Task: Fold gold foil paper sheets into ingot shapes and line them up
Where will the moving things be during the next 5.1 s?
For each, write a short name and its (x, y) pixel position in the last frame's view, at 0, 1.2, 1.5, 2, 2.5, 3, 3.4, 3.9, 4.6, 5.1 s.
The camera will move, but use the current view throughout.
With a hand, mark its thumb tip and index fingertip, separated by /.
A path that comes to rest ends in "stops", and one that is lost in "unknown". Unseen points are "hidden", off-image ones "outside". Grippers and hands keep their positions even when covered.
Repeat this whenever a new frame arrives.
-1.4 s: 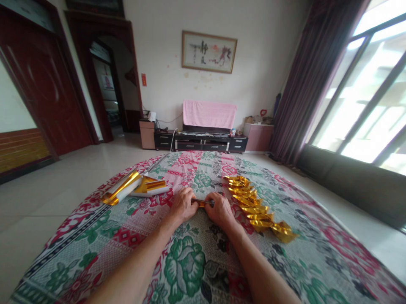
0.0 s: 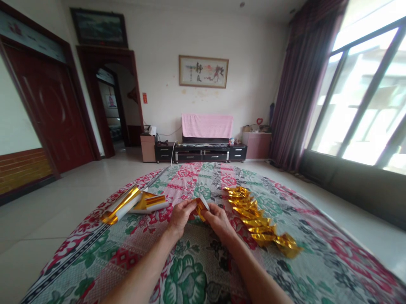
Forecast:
right hand: (203, 211)/(201, 210) (199, 214)/(199, 213) (200, 216)/(199, 211) (201, 217)/(200, 212) (201, 217)/(200, 212) (200, 217)/(200, 213) (199, 219)/(200, 215) (199, 219)/(200, 216) (200, 215)/(203, 213) (199, 215)/(200, 212)

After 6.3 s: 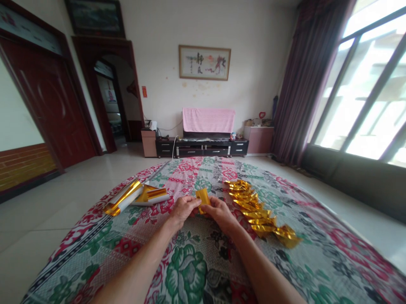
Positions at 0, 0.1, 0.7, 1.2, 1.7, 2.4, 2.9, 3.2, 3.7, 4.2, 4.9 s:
small folded gold foil sheet: (202, 200) (203, 201) (205, 206) (209, 205) (210, 204) (207, 206) (208, 207) (208, 209) (207, 213) (205, 204) (205, 201)
left hand: (202, 200)/(200, 205) (202, 200)/(200, 206) (204, 206)/(201, 211) (205, 208)/(204, 214) (207, 206)/(204, 212) (204, 202)/(202, 208) (205, 205)/(203, 211) (205, 206)/(204, 211) (203, 209)/(202, 214) (200, 204)/(200, 209) (201, 201)/(203, 205)
right hand: (202, 204)/(201, 203) (203, 201)/(201, 204) (203, 199)/(204, 206) (207, 196)/(206, 202) (209, 195)/(210, 202) (206, 197)/(206, 203) (204, 200)/(205, 205) (206, 201)/(207, 204) (208, 200)/(208, 203) unknown

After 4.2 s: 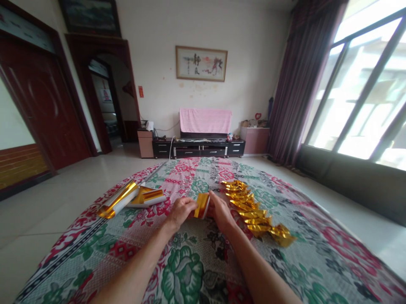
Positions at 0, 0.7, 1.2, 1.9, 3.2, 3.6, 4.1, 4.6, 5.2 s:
left hand: (197, 205)/(197, 210) (197, 202)/(199, 206) (197, 201)/(198, 202) (196, 201)/(196, 199) (197, 204)/(201, 203) (198, 204)/(202, 208) (202, 208)/(204, 211) (200, 207)/(202, 209) (194, 205)/(199, 204)

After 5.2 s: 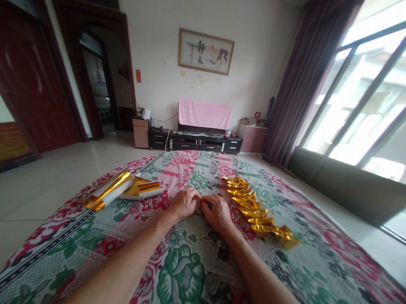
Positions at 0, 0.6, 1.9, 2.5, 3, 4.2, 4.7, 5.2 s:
left hand: (193, 200)/(199, 199) (193, 197)/(201, 197) (196, 205)/(201, 208) (196, 205)/(201, 207) (196, 205)/(201, 207) (195, 205)/(200, 205) (195, 204)/(200, 203) (196, 205)/(200, 201)
right hand: (204, 203)/(200, 202) (201, 206)/(199, 205) (202, 207)/(201, 203) (205, 203)/(203, 201) (208, 195)/(207, 198) (201, 213)/(204, 193) (202, 209)/(201, 203) (204, 204)/(200, 204)

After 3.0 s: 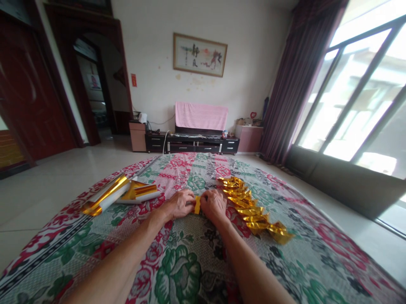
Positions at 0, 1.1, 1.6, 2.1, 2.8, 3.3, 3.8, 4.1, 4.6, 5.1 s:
left hand: (193, 206)/(198, 208) (192, 206)/(197, 205) (192, 205)/(196, 204) (192, 206)/(197, 202) (181, 210)/(196, 207) (191, 208)/(194, 207) (192, 206)/(194, 206) (192, 204)/(193, 207) stops
right hand: (205, 196)/(203, 199) (198, 213)/(201, 193) (199, 210)/(198, 204) (201, 204)/(196, 205) (200, 206)/(196, 205) (199, 207)/(196, 203) stops

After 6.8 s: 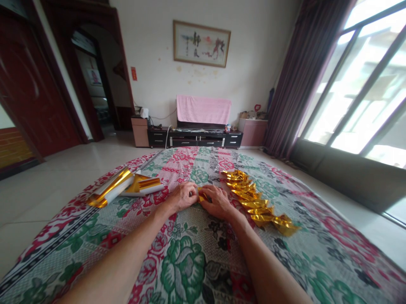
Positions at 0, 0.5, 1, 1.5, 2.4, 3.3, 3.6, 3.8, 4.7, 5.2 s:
left hand: (196, 196)/(196, 199) (196, 196)/(196, 199) (195, 196)/(196, 199) (196, 197)/(196, 198) (192, 195)/(196, 196) (195, 197)/(197, 195) (187, 193)/(196, 190) (188, 192)/(198, 192) (191, 191)/(199, 190) (189, 194)/(200, 195)

